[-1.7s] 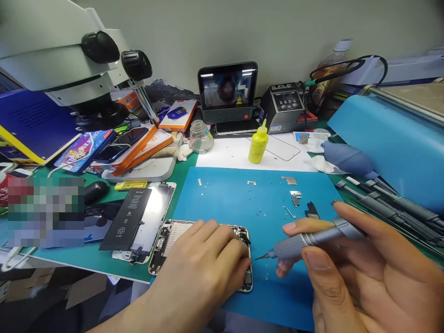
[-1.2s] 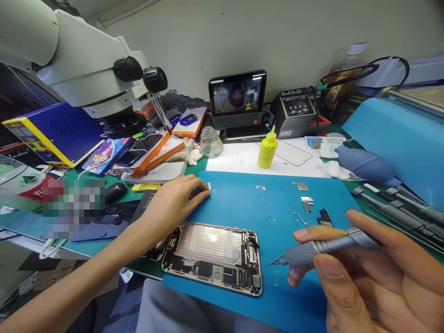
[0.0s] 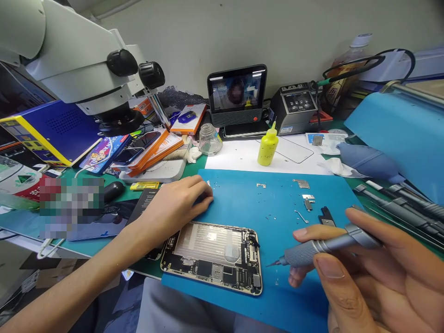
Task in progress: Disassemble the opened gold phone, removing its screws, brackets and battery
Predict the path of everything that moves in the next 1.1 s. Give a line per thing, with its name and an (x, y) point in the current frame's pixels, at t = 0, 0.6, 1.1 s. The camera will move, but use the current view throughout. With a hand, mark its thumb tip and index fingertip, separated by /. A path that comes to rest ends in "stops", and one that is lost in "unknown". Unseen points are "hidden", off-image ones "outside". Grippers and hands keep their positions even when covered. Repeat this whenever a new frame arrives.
left hand: (210, 198)/(207, 195) (214, 195)/(212, 192) (205, 188)/(207, 190)

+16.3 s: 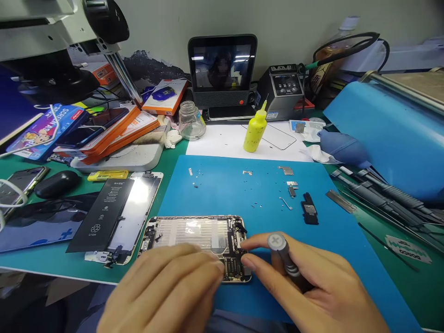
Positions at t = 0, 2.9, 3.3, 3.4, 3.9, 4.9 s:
silver precision screwdriver: (286, 259) hidden (222, 185) (212, 184) (280, 200) (381, 231)
left hand: (197, 258)/(214, 258) (194, 248)/(206, 246) (172, 209)/(177, 217) (168, 195)/(173, 203) (197, 193)/(193, 191) (181, 218)/(192, 211)

